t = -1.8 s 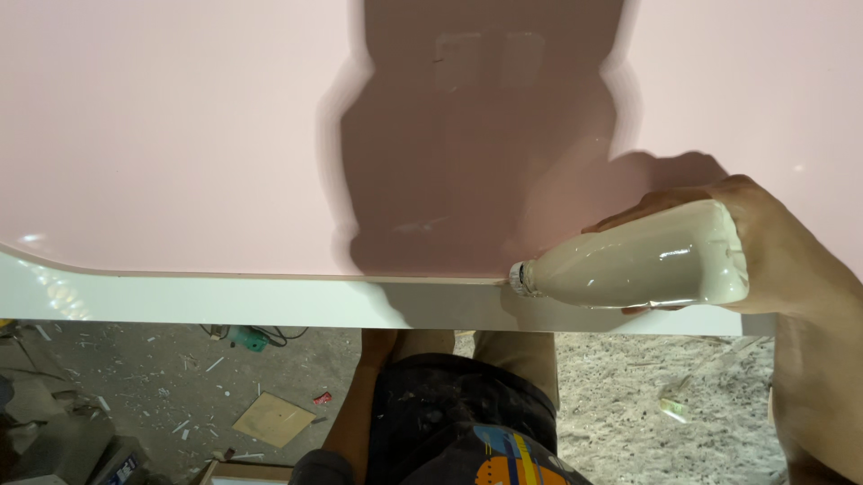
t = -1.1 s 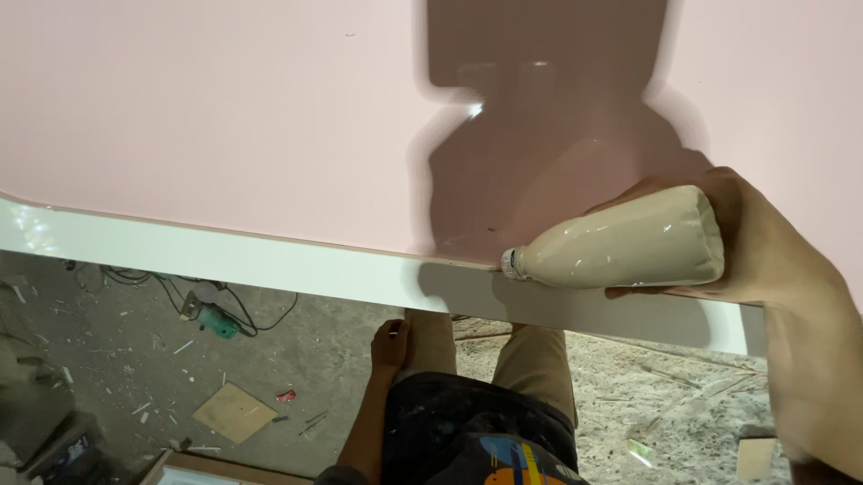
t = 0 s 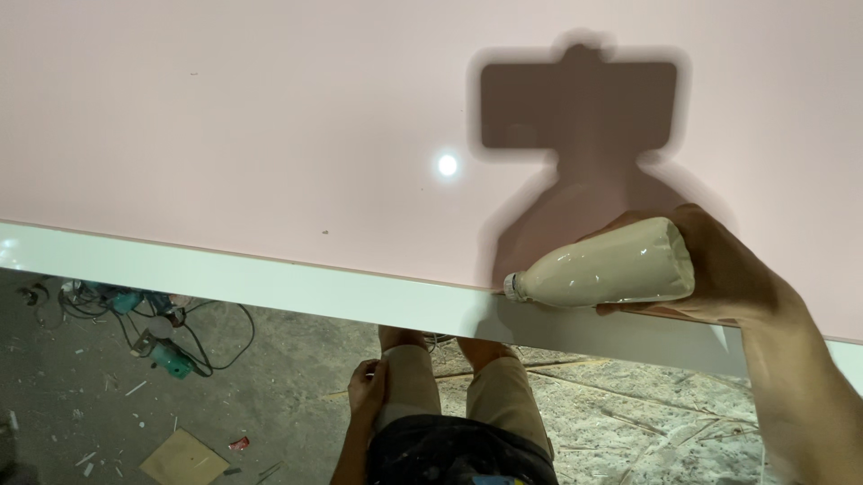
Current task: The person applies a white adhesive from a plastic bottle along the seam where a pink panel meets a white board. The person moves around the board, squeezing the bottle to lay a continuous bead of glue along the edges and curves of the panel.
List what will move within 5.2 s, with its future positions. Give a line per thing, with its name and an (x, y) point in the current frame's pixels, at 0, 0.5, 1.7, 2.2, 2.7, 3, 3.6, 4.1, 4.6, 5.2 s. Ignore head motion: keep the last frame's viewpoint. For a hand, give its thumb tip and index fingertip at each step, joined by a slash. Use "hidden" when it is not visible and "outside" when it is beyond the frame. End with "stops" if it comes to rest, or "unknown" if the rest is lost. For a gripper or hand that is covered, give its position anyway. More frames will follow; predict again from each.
plastic bottle of white glue: (604, 267) (670, 282) (820, 302) (855, 280) outside outside outside outside outside outside
left hand: (383, 360)/(384, 365) (428, 356)/(427, 357) (635, 377)/(608, 350) (772, 366)/(718, 337) (804, 379)/(727, 348) (796, 382)/(742, 363) (516, 470)/(507, 473) (357, 446)/(365, 440) (133, 374)/(151, 372) outside/(13, 259)
right hand: (610, 321)/(587, 251) (673, 336)/(648, 262) (833, 337)/(803, 283) outside outside outside outside outside outside outside

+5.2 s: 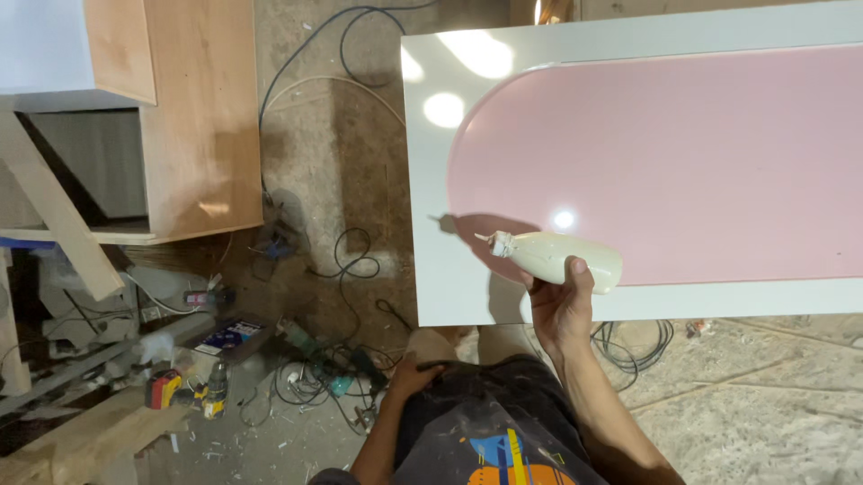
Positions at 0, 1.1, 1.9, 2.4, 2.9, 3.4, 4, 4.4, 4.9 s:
plastic bottle of white glue: (560, 259) (570, 302) (564, 300) (572, 307) (563, 296) (614, 279) (583, 268) (660, 327) (676, 327)
left hand: (442, 363)/(413, 348) (426, 377)/(405, 338) stops
right hand: (584, 255)/(558, 244) (559, 316)/(597, 285) (553, 317)/(591, 285) (561, 323)/(599, 290) (558, 312)/(595, 280) (638, 288)/(598, 265) (584, 277)/(602, 252) (670, 302)/(660, 285) (677, 324)/(675, 297)

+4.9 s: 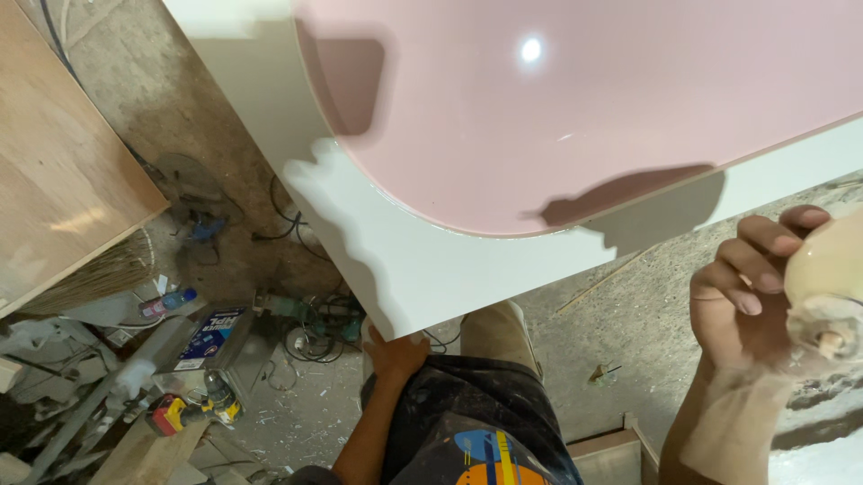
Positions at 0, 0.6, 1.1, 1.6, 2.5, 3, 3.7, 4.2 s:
plastic bottle of white glue: (831, 286) outside (795, 160) (730, 88) (738, 118) (715, 114) (739, 106) (704, 114)
left hand: (427, 338)/(409, 316) (448, 302)/(439, 295) (504, 300)/(480, 297) (628, 238)/(588, 223) (624, 209)/(596, 213) (605, 211)/(584, 213) (613, 210)/(600, 219) (618, 215)/(596, 220)
right hand: (835, 282)/(819, 220) outside (804, 179)/(807, 108) (744, 113)/(739, 56) (736, 147)/(757, 90) (716, 140)/(740, 86) (738, 141)/(755, 73) (700, 140)/(722, 84)

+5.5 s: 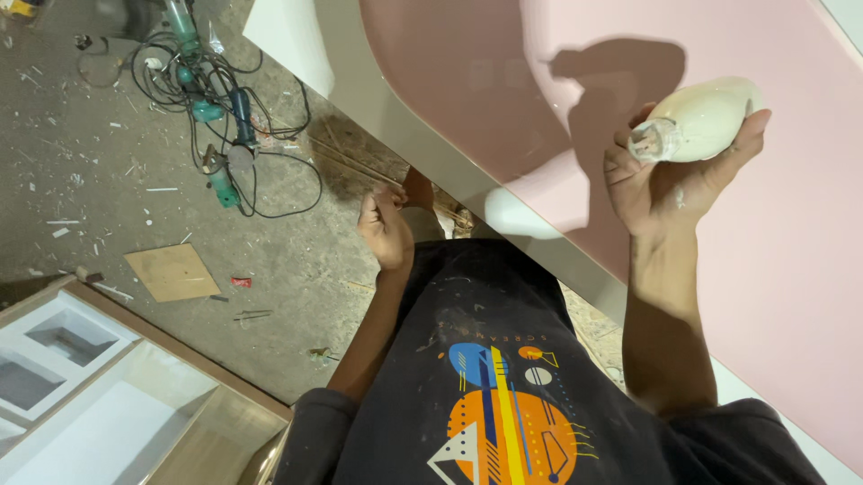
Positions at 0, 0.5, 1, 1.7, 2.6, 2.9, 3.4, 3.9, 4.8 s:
plastic bottle of white glue: (696, 121) (786, 296) (827, 431) outside (773, 331) (755, 337) (755, 337) (752, 334) (757, 342)
left hand: (380, 189)/(401, 199) (501, 262)/(501, 275) (512, 359)/(520, 359) (616, 403)/(619, 399) (635, 364)/(648, 370) (667, 360)/(671, 375) (675, 359)/(666, 370) stops
right hand: (763, 124)/(666, 116) (854, 315)/(761, 274) outside/(812, 409) outside (779, 344)/(774, 348) (749, 352)/(776, 327) (744, 349)/(777, 326) (741, 348)/(773, 323) (748, 354)/(780, 337)

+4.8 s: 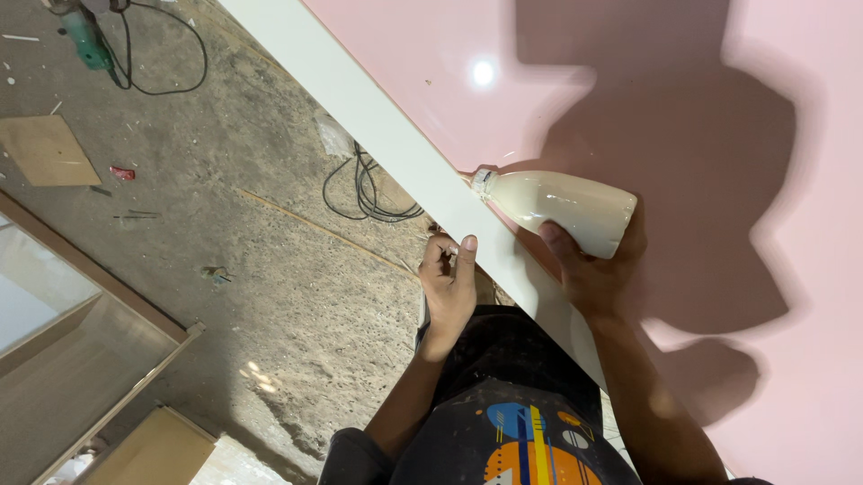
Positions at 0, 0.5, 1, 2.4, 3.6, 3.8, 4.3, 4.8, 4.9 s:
plastic bottle of white glue: (560, 207) (576, 224) (590, 239) (711, 298) (691, 356) (688, 347) (684, 356) stops
left hand: (470, 240)/(459, 258) (470, 240)/(460, 259) (468, 241)/(459, 258) (462, 265)/(462, 266) (561, 329)/(523, 313) (573, 350)/(529, 321) (573, 358)/(526, 325) (571, 358)/(531, 327) (573, 361)/(532, 330)
right hand: (542, 223)/(594, 204) (562, 238)/(610, 224) (575, 253)/(623, 238) (756, 328)/(711, 283) (666, 370)/(712, 357) (657, 357)/(726, 345) (654, 365)/(706, 347) (649, 373)/(700, 350) (651, 375)/(698, 352)

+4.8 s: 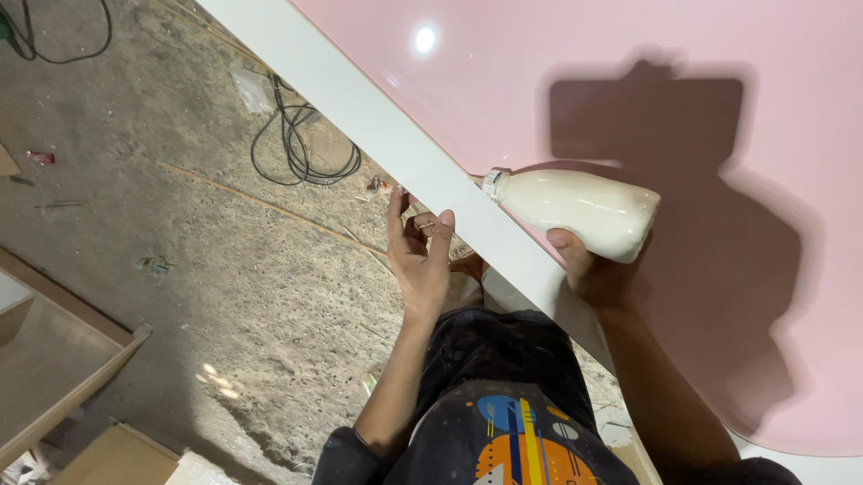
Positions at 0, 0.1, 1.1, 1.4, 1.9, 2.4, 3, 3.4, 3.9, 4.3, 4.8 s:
plastic bottle of white glue: (576, 209) (571, 207) (603, 228) (613, 239) (632, 255) (654, 278) (664, 297) (675, 319) (703, 346) (724, 370) (740, 391)
left hand: (445, 222)/(400, 195) (447, 225)/(400, 198) (480, 259)/(429, 227) (518, 282)/(450, 243) (574, 330)/(492, 276) (580, 332)/(498, 280) (577, 330)/(493, 277) (585, 332)/(497, 276) (586, 329)/(499, 273) (581, 327)/(494, 272) (583, 326)/(492, 271)
right hand: (542, 234)/(594, 192) (544, 236)/(591, 195) (581, 254)/(637, 210) (586, 260)/(638, 224) (612, 272)/(647, 243) (637, 296)/(663, 275) (649, 325)/(726, 306) (652, 340)/(707, 322) (682, 362)/(704, 347) (699, 389)/(719, 350) (716, 408)/(735, 366)

